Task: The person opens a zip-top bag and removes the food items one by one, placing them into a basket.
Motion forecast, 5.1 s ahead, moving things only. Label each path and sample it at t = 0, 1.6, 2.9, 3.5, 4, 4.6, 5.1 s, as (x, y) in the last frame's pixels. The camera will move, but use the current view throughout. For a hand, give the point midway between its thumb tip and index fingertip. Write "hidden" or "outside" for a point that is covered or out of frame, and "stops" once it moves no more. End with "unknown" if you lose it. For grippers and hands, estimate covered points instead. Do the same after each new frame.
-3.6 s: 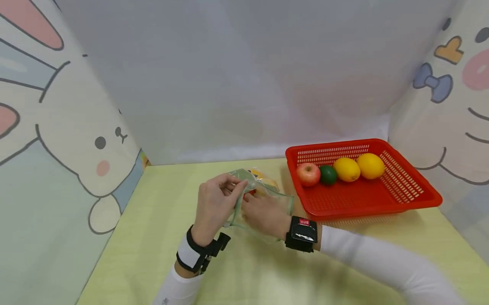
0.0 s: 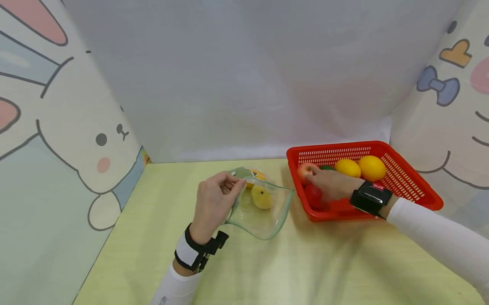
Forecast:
pale yellow round pear: (264, 196) hidden (275, 213) (328, 177) (339, 186) (339, 191) (345, 195)

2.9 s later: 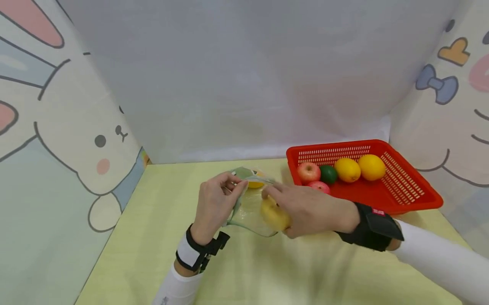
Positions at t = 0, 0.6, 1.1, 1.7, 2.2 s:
pale yellow round pear: (276, 213) (329, 176) (339, 185) (340, 190) (346, 194)
right hand: (277, 215) (327, 182) (337, 185) (337, 191) (313, 184)

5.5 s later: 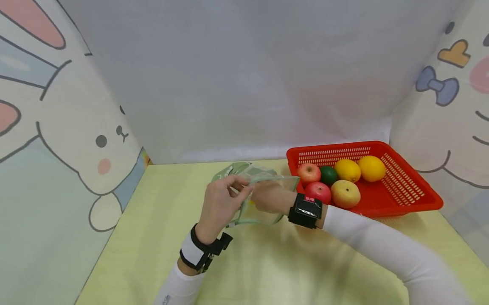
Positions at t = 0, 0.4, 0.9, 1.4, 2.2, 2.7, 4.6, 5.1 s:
clear zip-top bag with green print: (254, 192) (252, 192) (256, 192) (257, 193) (257, 192) (256, 192) (240, 181) (241, 179)
yellow mango: (254, 201) (269, 197) (338, 175) (373, 181) (367, 194) stops
right hand: (263, 201) (275, 205) (342, 185) (374, 183) (365, 192) (333, 180) unknown

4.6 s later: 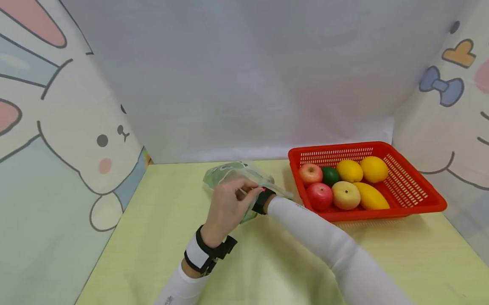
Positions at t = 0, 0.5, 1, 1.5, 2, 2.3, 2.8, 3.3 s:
clear zip-top bag with green print: (241, 181) (243, 180) (251, 173) (251, 177) stops
white garlic bulb: hidden hidden hidden (263, 201) (330, 181) (370, 173) (390, 186) (391, 190)
left hand: (265, 191) (266, 192) (256, 189) (247, 185) (248, 189) (249, 191) stops

